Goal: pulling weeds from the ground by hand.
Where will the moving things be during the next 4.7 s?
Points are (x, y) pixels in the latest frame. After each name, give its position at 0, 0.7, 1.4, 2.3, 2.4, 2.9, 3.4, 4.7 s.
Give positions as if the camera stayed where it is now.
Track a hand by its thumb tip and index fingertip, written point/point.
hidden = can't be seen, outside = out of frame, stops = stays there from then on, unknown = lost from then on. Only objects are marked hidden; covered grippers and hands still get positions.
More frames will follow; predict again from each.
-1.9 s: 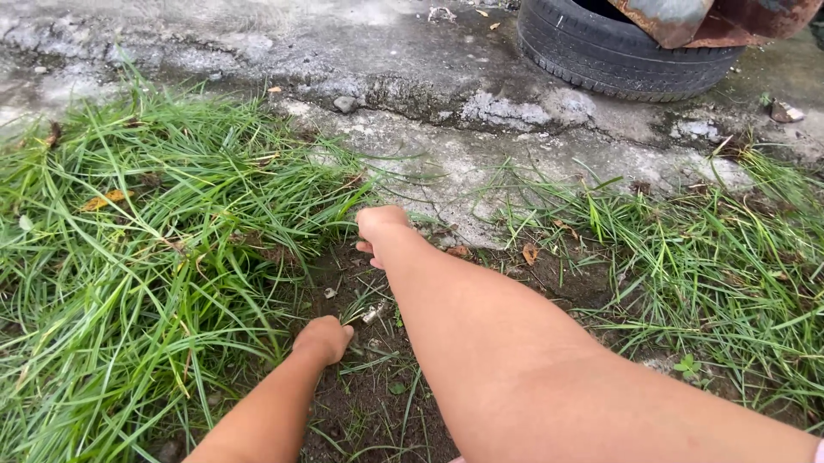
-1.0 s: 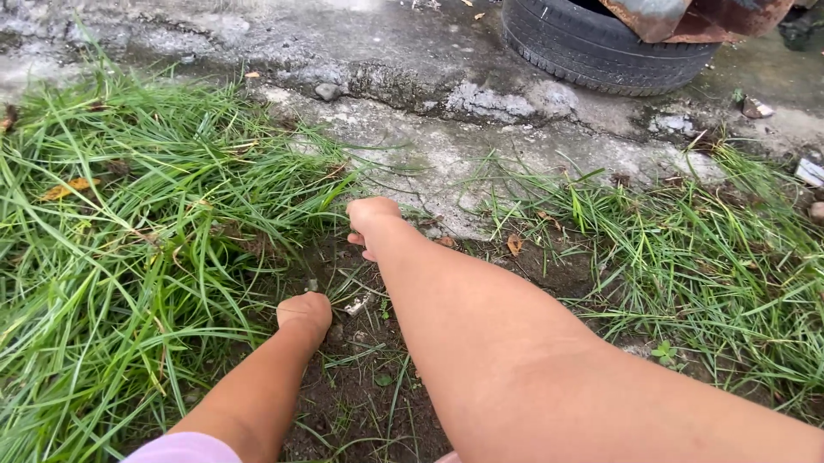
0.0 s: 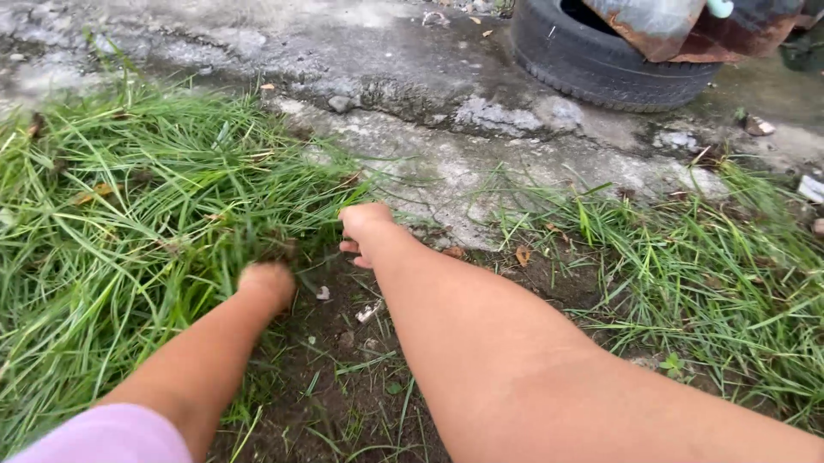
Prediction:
long-bladed grass tuft with small roots: hidden (254, 270) (235, 286) (292, 238) (287, 238) (251, 272) (106, 228) hidden
left hand: (287, 286)/(286, 282) (286, 289)/(279, 286) (240, 297)/(247, 297) (296, 212)/(301, 227) (293, 221)/(297, 237) (260, 235)/(261, 248) (303, 225)/(271, 215) (266, 312)/(261, 311)
right hand: (342, 214)/(346, 221) (342, 218)/(346, 226) (348, 220)/(349, 228) (310, 190)/(310, 202) (310, 189)/(309, 202) (332, 201)/(335, 208) (338, 214)/(347, 220) (347, 217)/(345, 233)

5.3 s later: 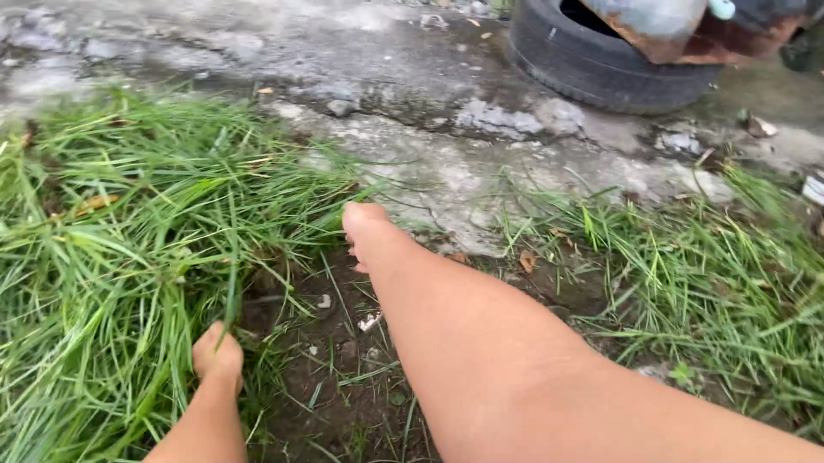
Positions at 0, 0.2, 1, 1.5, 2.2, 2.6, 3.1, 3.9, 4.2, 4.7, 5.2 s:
grass clump with muddy root ball: (225, 315) (238, 314) (251, 220) (239, 220) (280, 226) (290, 233) (217, 196) (207, 225) stops
left hand: (225, 320)/(235, 333) (242, 308)/(244, 320) (243, 207)/(256, 228) (229, 209)/(240, 231) (283, 224)/(286, 243) (288, 236)/(292, 252) (238, 199)/(203, 191) (281, 247)/(267, 247) (285, 251)/(277, 242) (295, 224)/(295, 225) (319, 201)/(337, 208)
right hand: (349, 209)/(348, 225) (341, 208)/(342, 224) (292, 173)/(283, 187) (275, 197)/(283, 211) (303, 203)/(308, 204) (327, 206)/(321, 219) (333, 205)/(336, 224) (338, 223)/(339, 228) (336, 225)/(335, 228) (328, 221)/(330, 220) (347, 204)/(347, 205)

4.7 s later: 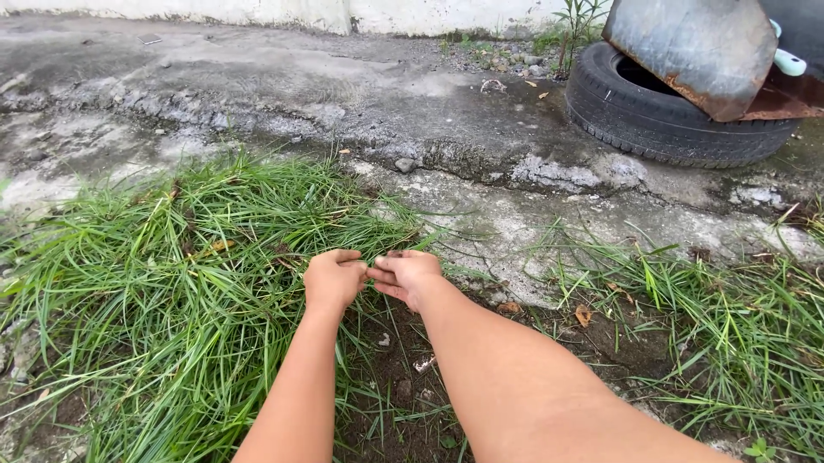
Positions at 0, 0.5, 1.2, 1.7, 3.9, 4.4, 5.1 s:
left hand: (358, 258)/(357, 259) (380, 239)/(395, 245) (365, 263)/(357, 257) (335, 251)/(321, 239) (330, 390)/(348, 386) unknown
right hand: (386, 257)/(388, 256) (403, 241)/(403, 242) (406, 239)/(408, 243) (397, 236)/(398, 240) (404, 228)/(409, 235) (398, 234)/(402, 240) (402, 239)/(407, 249)

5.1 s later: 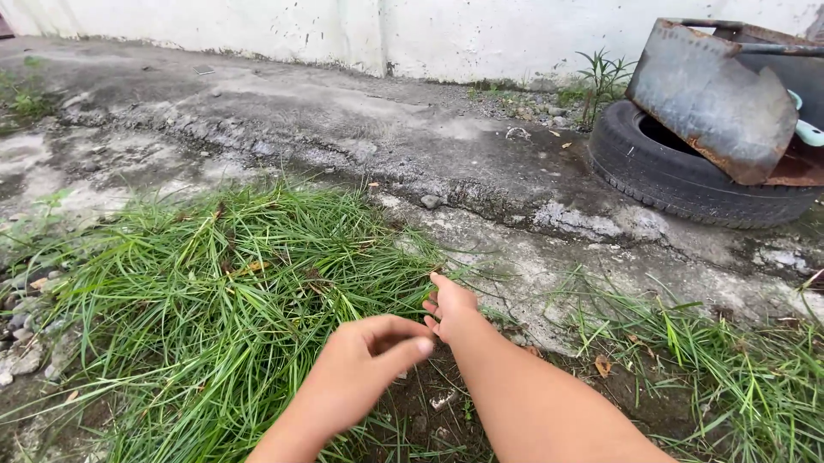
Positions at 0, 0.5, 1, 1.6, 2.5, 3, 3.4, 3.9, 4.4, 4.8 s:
grass clump with muddy root ball: (313, 286) (313, 286) (306, 298) (311, 295) (317, 291) (316, 292) (354, 306) stops
large bunch of long grass: hidden hidden hidden hidden hidden hidden (297, 367) (289, 383) (262, 392) (269, 385)
left hand: (422, 352)/(427, 346) (302, 381)/(306, 345) (321, 312)/(297, 283) (473, 317)/(481, 303) (357, 406)/(367, 354) (278, 344)/(282, 333) (330, 400)/(331, 395) (318, 393)/(312, 400) (287, 405)/(295, 409) (281, 393)/(286, 390)
right hand: (435, 275)/(437, 286) (443, 284)/(439, 295) (436, 284)/(432, 293) (444, 277)/(431, 284) (443, 280)/(438, 288) (443, 283)/(440, 289) (447, 284)/(442, 290) (441, 284)/(438, 292) (449, 285)/(443, 293) (432, 282)/(429, 288)

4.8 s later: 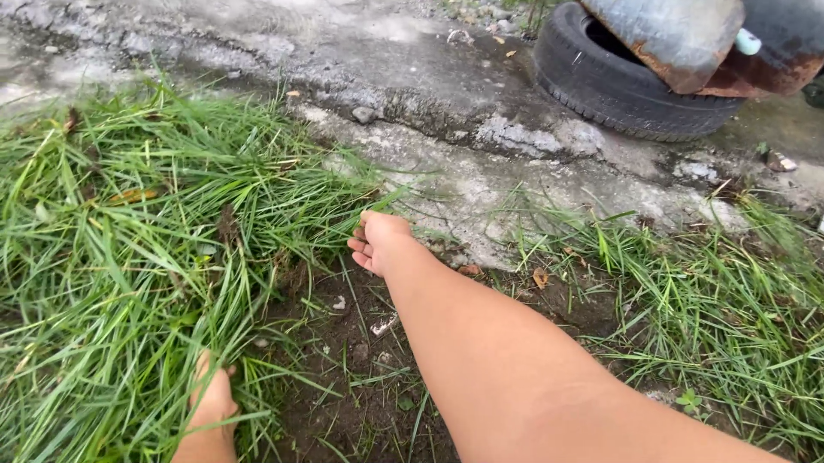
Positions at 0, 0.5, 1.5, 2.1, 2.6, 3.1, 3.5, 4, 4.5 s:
large bunch of long grass: (193, 347) (237, 310) (205, 339) (182, 369) (152, 229) (84, 204) (84, 204) hidden hidden
left hand: (208, 353)/(215, 350) (268, 310)/(264, 312) (222, 336)/(218, 355) (174, 364)/(195, 366) (101, 151)/(97, 167) (317, 345)/(314, 332) (305, 355)/(294, 349) (256, 371)/(200, 364) (231, 372)/(222, 368)
right hand: (362, 219)/(359, 226) (352, 218)/(348, 228) (361, 217)/(356, 228) (348, 218)/(345, 229) (341, 211)/(337, 222) (339, 204)/(335, 215) (340, 205)/(336, 216) (329, 203)/(325, 214) (337, 201)/(333, 212)

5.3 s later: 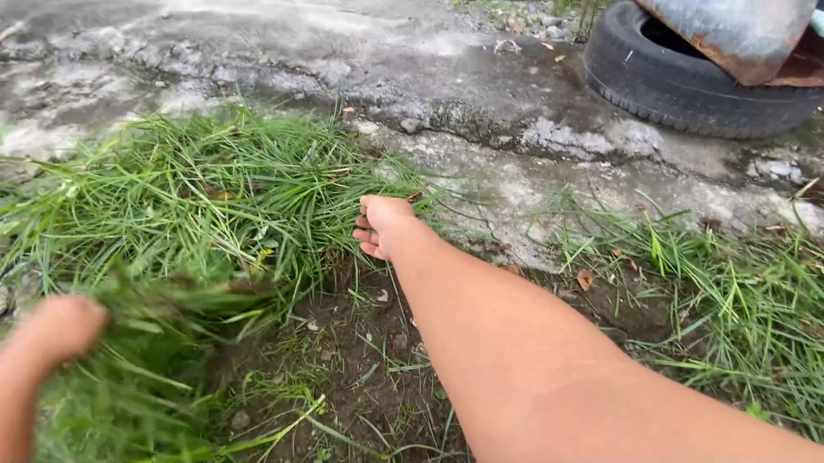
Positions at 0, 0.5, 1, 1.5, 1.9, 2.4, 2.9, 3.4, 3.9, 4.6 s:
bunch of grass with dirty roots: (154, 328) (112, 222) hidden hidden hidden hidden hidden hidden hidden hidden
handful of loose grass blades: hidden (240, 329) (263, 190) (278, 181) (278, 181) (278, 181) hidden hidden hidden hidden
grass tuft with dark soil clod: hidden hidden hidden (286, 290) (274, 279) (242, 291) (192, 207) (348, 233) (254, 139) (166, 208)
left hand: (95, 324)/(86, 329) (259, 274)/(246, 260) (230, 258)/(251, 224) (314, 311)/(309, 304) (297, 299)/(294, 298) (246, 291)/(257, 303) (194, 177)/(182, 190) (363, 206)/(359, 216) (263, 148)/(254, 152) (345, 352)/(317, 284)
right hand: (362, 202)/(359, 210) (368, 200)/(364, 210) (377, 207)/(375, 215) (378, 208)/(375, 218) (385, 210)/(385, 218) (376, 206)/(372, 215) (367, 204)/(364, 216) (370, 201)/(369, 204) (390, 215)/(396, 209) (415, 245)/(411, 250)

